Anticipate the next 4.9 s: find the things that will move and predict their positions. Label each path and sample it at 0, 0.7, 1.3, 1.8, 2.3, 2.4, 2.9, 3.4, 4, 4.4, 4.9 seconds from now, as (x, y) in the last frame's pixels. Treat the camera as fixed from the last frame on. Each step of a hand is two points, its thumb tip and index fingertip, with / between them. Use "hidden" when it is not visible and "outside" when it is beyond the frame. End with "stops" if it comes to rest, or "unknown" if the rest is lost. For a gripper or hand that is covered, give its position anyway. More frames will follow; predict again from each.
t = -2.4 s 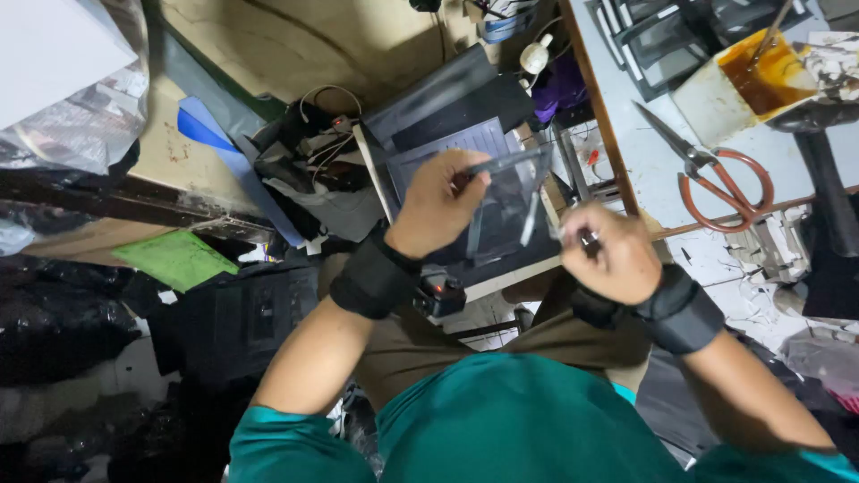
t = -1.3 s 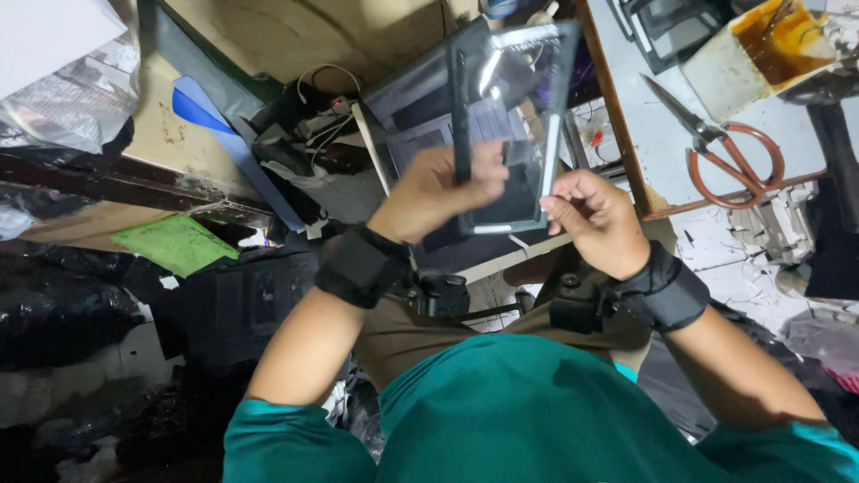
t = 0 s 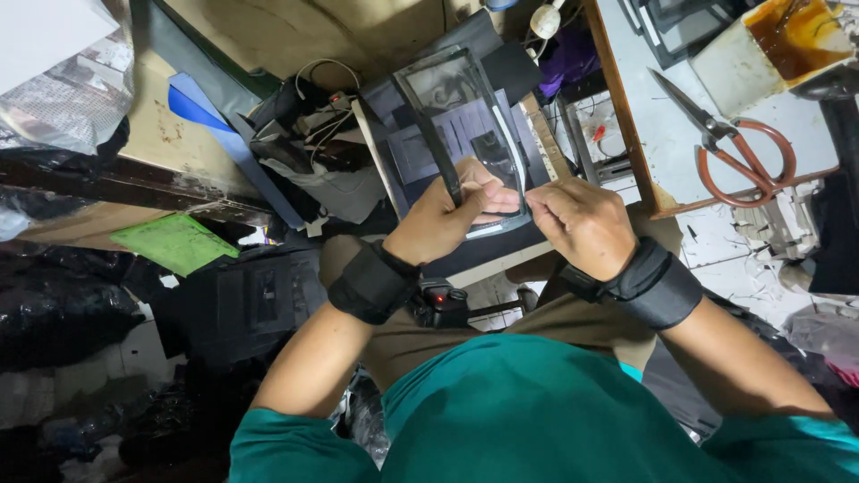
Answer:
clear plastic window panel with black border: (463, 141) (471, 140) (471, 140) (467, 143) (470, 140) (469, 142) (480, 141) (476, 144) (495, 146) stops
long white tape backing strip: (509, 145) (516, 147) (518, 145) (513, 146) (514, 146) (513, 147) (521, 147) (518, 154) (526, 155) (523, 154) (533, 158)
left hand: (499, 183)/(510, 192) (503, 190)/(510, 193) (503, 191)/(509, 195) (505, 189)/(512, 190) (505, 188)/(510, 190) (504, 191)/(510, 194) (513, 195)/(515, 198) (499, 193)/(505, 198) (512, 206)/(513, 212) stops
right hand: (533, 198)/(530, 200) (536, 192)/(534, 197) (538, 192)/(534, 194) (530, 189)/(530, 192) (530, 189)/(530, 190) (530, 190)/(530, 189) (538, 186)/(535, 192) (554, 190)/(544, 195) (533, 192)/(532, 192) stops

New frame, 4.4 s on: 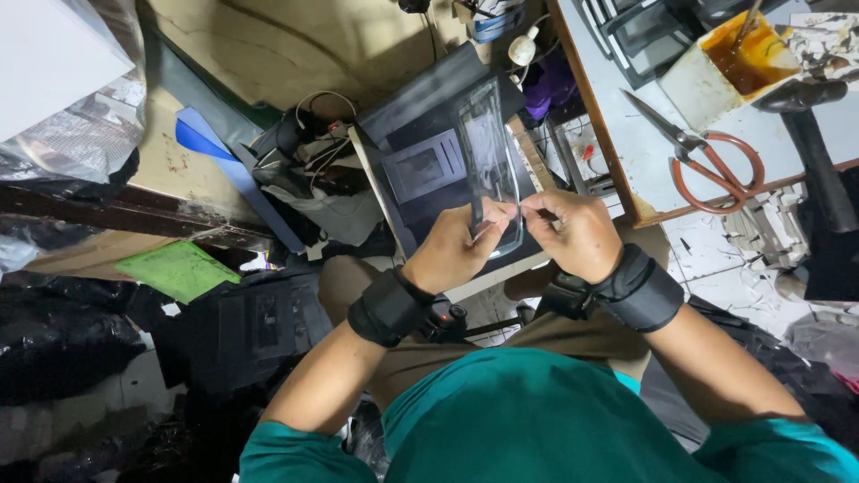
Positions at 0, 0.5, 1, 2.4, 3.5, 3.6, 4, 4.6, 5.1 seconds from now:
clear plastic window panel with black border: (489, 164) (485, 168) (485, 173) (457, 161) (461, 169) (470, 163) (462, 162) (455, 163) (487, 169)
long white tape backing strip: (511, 172) (521, 175) (555, 195) hidden hidden hidden hidden hidden hidden
short white tape backing strip: hidden hidden (478, 260) (514, 217) (527, 218) (534, 234) (553, 276) (581, 307) (581, 307)
left hand: (505, 223)/(504, 227) (506, 222)/(507, 227) (492, 223)/(498, 222) (500, 228)/(503, 170) (488, 224)/(490, 173) (478, 221)/(482, 175) (474, 213)/(473, 168) (458, 210)/(458, 167) (488, 222)/(493, 184)
right hand: (523, 205)/(522, 209) (527, 211)/(528, 213) (573, 197)/(571, 198) (520, 219)/(520, 215) (543, 232)/(546, 231) (545, 252)/(551, 244) (554, 267)/(542, 262) (564, 251)/(550, 247) (527, 247)/(552, 201)

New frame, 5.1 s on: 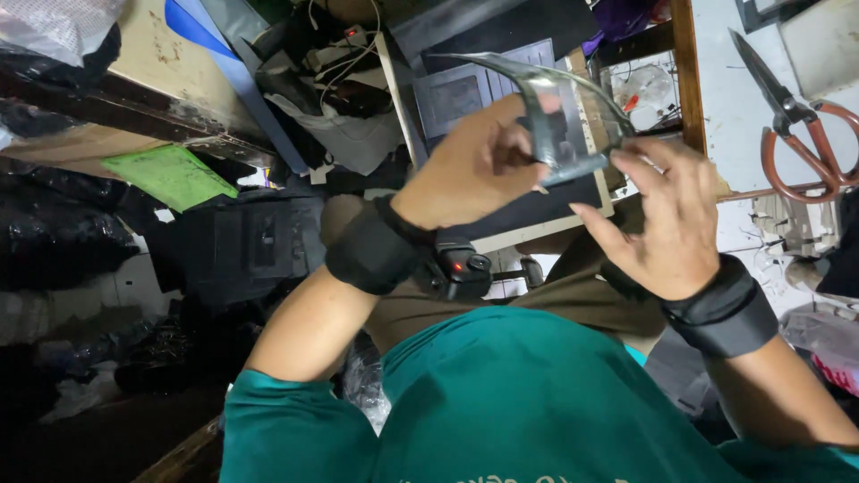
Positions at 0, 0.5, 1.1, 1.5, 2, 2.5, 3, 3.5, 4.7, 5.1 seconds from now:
clear plastic window panel with black border: (557, 107) (627, 120) (651, 118) (644, 124) (634, 128) (633, 130) (617, 143) (629, 136) (626, 140) (642, 143)
left hand: (549, 172)/(567, 126) (516, 151)/(515, 152) (517, 147)/(509, 151) (504, 156)/(506, 153) (517, 153)/(509, 154) (508, 159)/(511, 155) (488, 167)/(487, 168) (521, 146)/(513, 145) (509, 155)/(506, 144) (534, 133)/(521, 141)
right hand: (578, 207)/(625, 157) (685, 153)/(689, 147) (712, 159)/(727, 166) (703, 165)/(712, 169) (694, 166)/(703, 173) (691, 169)/(702, 173) (675, 174)/(683, 172) (690, 172)/(697, 174) (686, 173)/(691, 176) (703, 177)/(709, 183)

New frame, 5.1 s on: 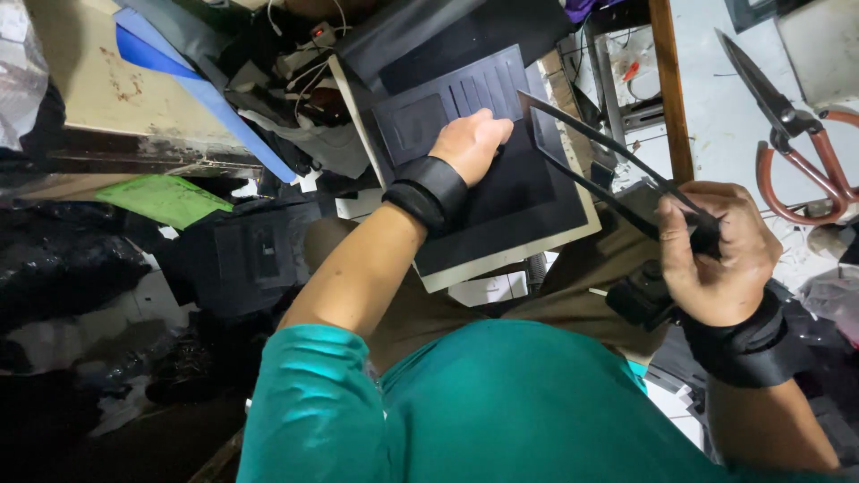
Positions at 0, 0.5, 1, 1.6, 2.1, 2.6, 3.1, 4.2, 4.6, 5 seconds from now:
clear plastic window panel with black border: (604, 164) (606, 161) (600, 162) (608, 164) (515, 219) (493, 218) stops
left hand: (500, 140)/(487, 148) (479, 152)/(478, 154) (482, 152)/(485, 141) (435, 159)/(431, 163) (434, 220)/(428, 233) (428, 232)/(423, 241) stops
right hand: (673, 202)/(680, 208) (674, 202)/(681, 203) (668, 202)/(673, 201) (675, 204)/(679, 204) (570, 216)/(575, 207) (568, 200)/(572, 186) (570, 192)/(570, 176) (568, 194)/(559, 178) (571, 192)/(556, 173) (571, 195)/(556, 170)

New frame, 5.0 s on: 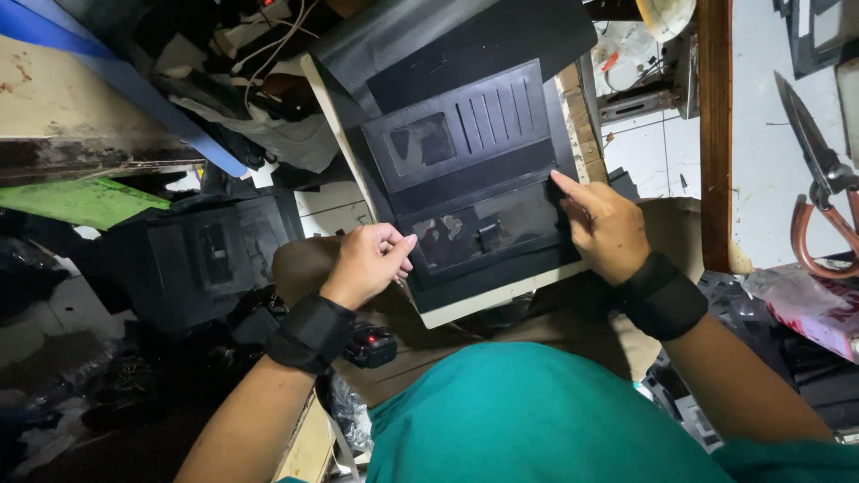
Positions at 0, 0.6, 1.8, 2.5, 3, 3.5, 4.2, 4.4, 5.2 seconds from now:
clear plastic window panel with black border: (482, 224) (488, 227) (487, 226) (485, 223) (489, 224) (491, 225) (491, 218) (485, 215) (495, 211)
left hand: (413, 239)/(410, 253) (413, 241)/(410, 251) (414, 239)/(411, 248) (415, 237)/(412, 252) (415, 235)/(412, 247) (416, 236)/(398, 257) (425, 237)/(413, 212) (422, 242)/(412, 213) (434, 242)/(416, 200)
right hand: (567, 204)/(552, 178) (571, 213)/(549, 176) (569, 205)/(554, 174) (569, 202)/(553, 174) (570, 206)/(554, 173) (571, 201)/(556, 170) (567, 204)/(553, 164) (566, 205)/(550, 159) (566, 211)/(565, 158)

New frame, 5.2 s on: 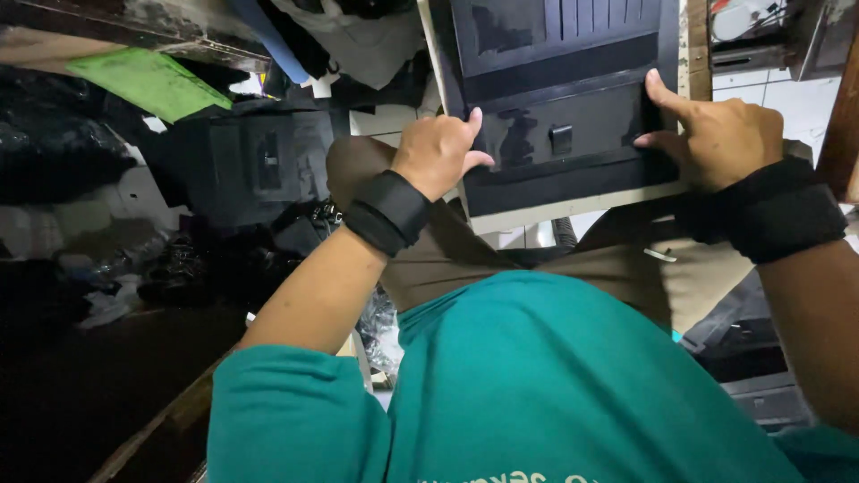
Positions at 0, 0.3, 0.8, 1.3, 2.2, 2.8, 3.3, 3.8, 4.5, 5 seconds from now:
hammer with black handle: hidden hidden hidden hidden hidden hidden outside outside (683, 84) (692, 136)
left hand: (487, 161)/(477, 112) (487, 177)/(476, 109) (484, 173)/(470, 104) (480, 166)/(478, 114) (490, 163)/(478, 118) (478, 166)/(469, 100) (583, 149)/(619, 97) (598, 148)/(636, 88) (601, 149)/(627, 92) (611, 144)/(639, 77)
right hand: (639, 139)/(651, 79) (637, 140)/(647, 76) (665, 119)/(647, 68) (635, 133)/(639, 85) (638, 137)/(640, 81) (636, 126)/(632, 60) outside outside (684, 97)/(692, 56) (691, 158)/(698, 114)

